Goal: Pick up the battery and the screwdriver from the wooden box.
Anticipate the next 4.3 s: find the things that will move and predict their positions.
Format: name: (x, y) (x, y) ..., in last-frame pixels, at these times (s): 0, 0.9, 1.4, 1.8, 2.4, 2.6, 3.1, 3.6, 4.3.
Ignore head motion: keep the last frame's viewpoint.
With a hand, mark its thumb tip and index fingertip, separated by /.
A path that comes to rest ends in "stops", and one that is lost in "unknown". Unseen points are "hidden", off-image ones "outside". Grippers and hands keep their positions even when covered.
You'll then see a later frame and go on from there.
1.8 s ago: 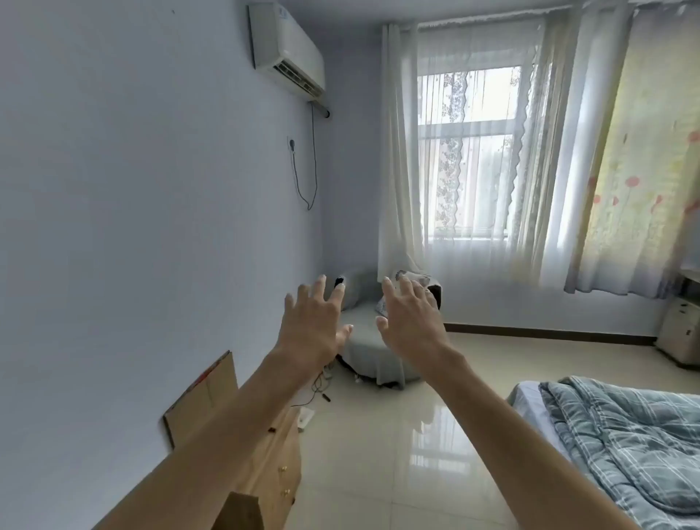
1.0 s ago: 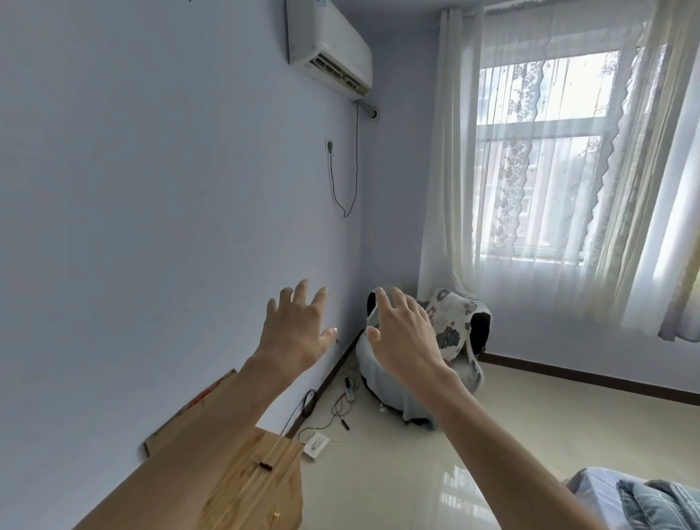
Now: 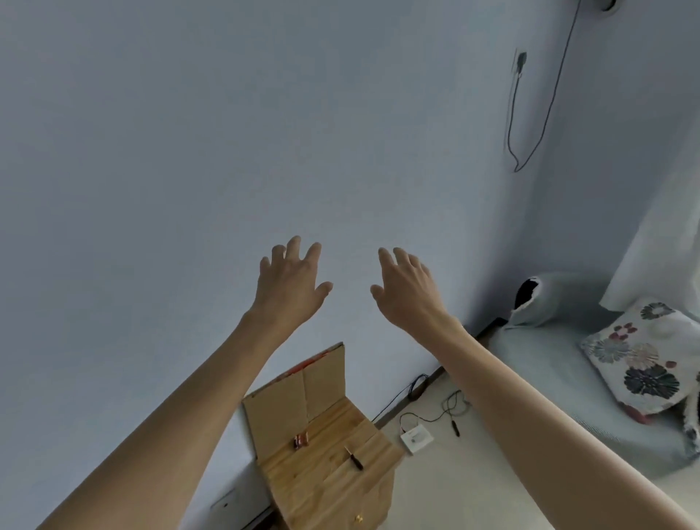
bunch of red and dark batteries: (301, 440) (301, 440) (301, 440) (301, 440) (304, 441) (306, 440) (308, 442) (306, 441) (330, 394)
small black-handled screwdriver: (354, 459) (354, 459) (354, 459) (354, 459) (352, 458) (351, 458) (350, 460) (351, 461) (356, 403)
left hand: (331, 283)/(314, 243) (329, 300)/(316, 280) (321, 400)/(314, 384) (315, 439)/(307, 421) (309, 443)/(300, 435) (309, 444)/(305, 436) (311, 445)/(310, 436) (309, 446)/(310, 435) (334, 399)/(335, 390)
right hand: (378, 283)/(387, 252) (358, 287)/(355, 270) (357, 383)/(352, 373) (347, 427)/(347, 418) (352, 455)/(349, 450) (351, 454)/(350, 452) (353, 457)/(352, 454) (357, 459)/(353, 457) (357, 399)/(353, 395)

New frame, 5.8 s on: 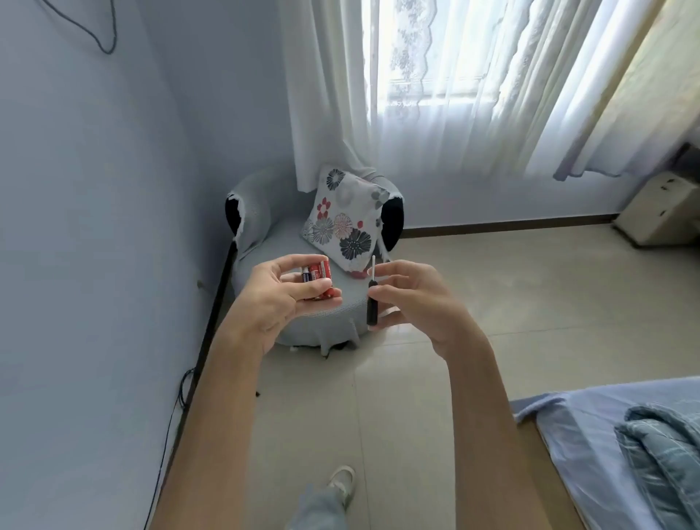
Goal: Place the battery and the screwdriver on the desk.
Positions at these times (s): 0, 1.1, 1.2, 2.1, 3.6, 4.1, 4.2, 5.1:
bunch of red and dark batteries: (317, 275) (529, 141) (558, 131) (667, 97) outside outside outside outside
small black-handled screwdriver: (373, 295) (554, 170) (583, 162) (693, 124) outside outside outside outside
left hand: (328, 289)/(325, 267) (533, 154)/(536, 145) (561, 145)/(565, 136) (668, 105)/(674, 99) outside outside outside outside
right hand: (374, 292)/(372, 279) (557, 166)/(558, 162) (586, 159)/(586, 154) outside outside outside outside outside

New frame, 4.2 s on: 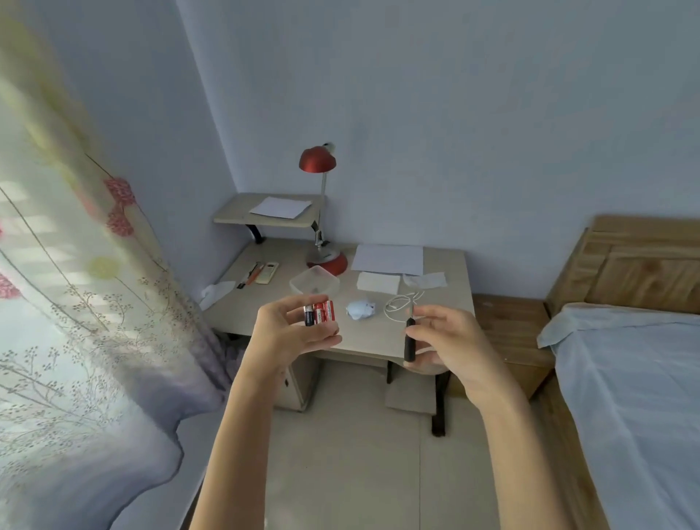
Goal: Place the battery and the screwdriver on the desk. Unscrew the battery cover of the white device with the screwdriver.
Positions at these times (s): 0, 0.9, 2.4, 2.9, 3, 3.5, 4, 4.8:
bunch of red and dark batteries: (319, 313) (334, 232) (375, 286) (375, 279) stops
small black-handled screwdriver: (410, 332) (403, 241) (441, 316) (443, 314) (446, 313) (430, 275) (393, 277) (383, 300)
left hand: (337, 331)/(330, 303) (347, 241)/(339, 231) (378, 295)/(375, 281) (373, 293)/(368, 283) (371, 305)/(367, 293) (363, 324)/(365, 308) (367, 323)/(369, 311) (367, 323)/(372, 312)
right hand: (411, 331)/(408, 316) (402, 240)/(402, 234) (442, 322)/(442, 316) (445, 320)/(444, 316) (447, 317)/(445, 314) (431, 277)/(426, 274) (394, 278)/(389, 278) (384, 302)/(380, 303)

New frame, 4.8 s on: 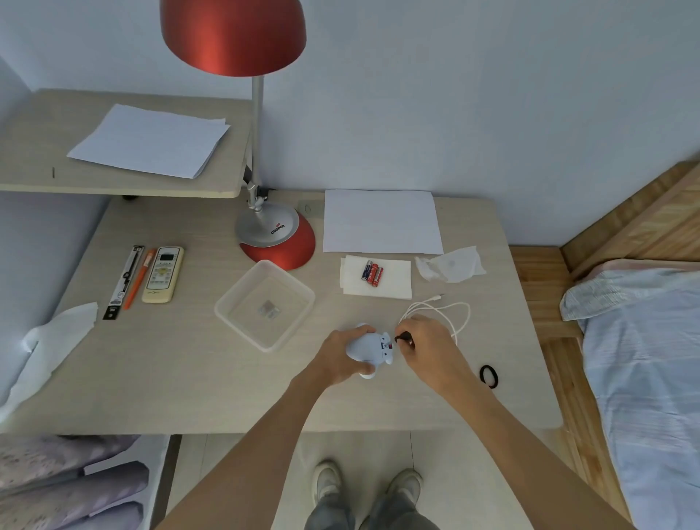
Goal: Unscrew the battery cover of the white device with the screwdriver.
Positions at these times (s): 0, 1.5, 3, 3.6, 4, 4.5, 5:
small black-handled screwdriver: (404, 338) (401, 337) (404, 340) (403, 340) (399, 341) (415, 315) (499, 304)
right hand: (407, 340)/(400, 343) (395, 332)/(408, 337) (406, 339)/(408, 339) (405, 337)/(413, 343) (403, 340)/(405, 335) (407, 314)/(415, 327) (498, 305)/(498, 309)

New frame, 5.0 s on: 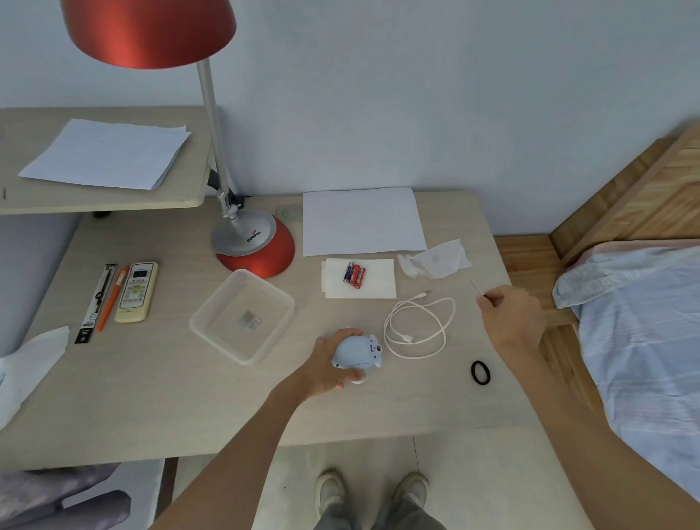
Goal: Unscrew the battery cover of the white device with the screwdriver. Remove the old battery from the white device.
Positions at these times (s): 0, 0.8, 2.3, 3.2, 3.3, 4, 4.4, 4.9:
small black-handled screwdriver: (485, 296) (469, 319) stops
white animal-shaped device: (357, 353) (355, 354) (349, 362) (353, 364) (354, 366) (352, 369) (355, 366) (345, 364)
white battery cover: (352, 352) (354, 349) (342, 359) (361, 352) (363, 353) (360, 366) (363, 364) (285, 401)
left hand: (367, 374)/(363, 333) (364, 375)/(362, 335) (352, 383)/(351, 341) (335, 378)/(366, 353) (334, 378)/(369, 358) (334, 384)/(366, 357) (346, 375)/(367, 353) (272, 425)/(290, 394)
right hand: (483, 298)/(484, 301) (481, 301)/(492, 301) (358, 386)/(367, 359) (354, 376)/(361, 353) (354, 375)/(361, 352) (358, 375)/(359, 354) (356, 376)/(362, 354) (354, 380)/(359, 350)

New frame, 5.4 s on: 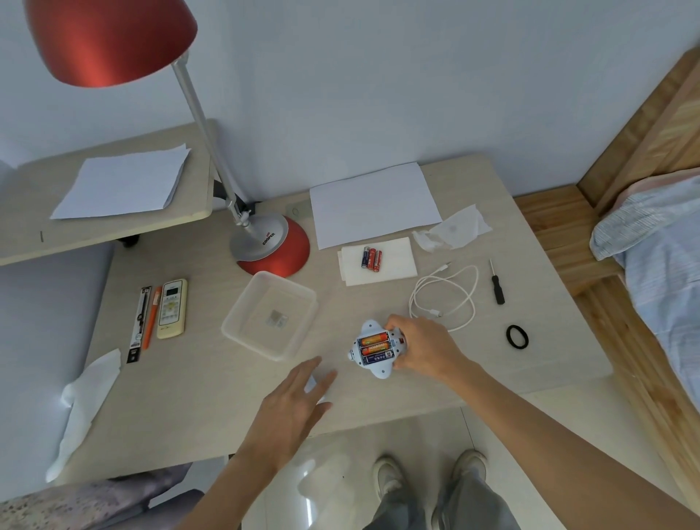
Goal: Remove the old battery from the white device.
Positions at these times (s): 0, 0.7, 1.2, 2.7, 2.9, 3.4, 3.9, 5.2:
orange battery: (374, 339) (374, 340) (376, 344) (334, 327) (287, 320) (284, 325) (279, 324) (279, 324)
left hand: (328, 409)/(332, 374) (364, 370)/(381, 336) (378, 370)/(390, 332) (337, 328)/(337, 322) (292, 321)/(291, 314) (288, 328)/(282, 331) (339, 351)/(325, 308) (369, 377)/(392, 347)

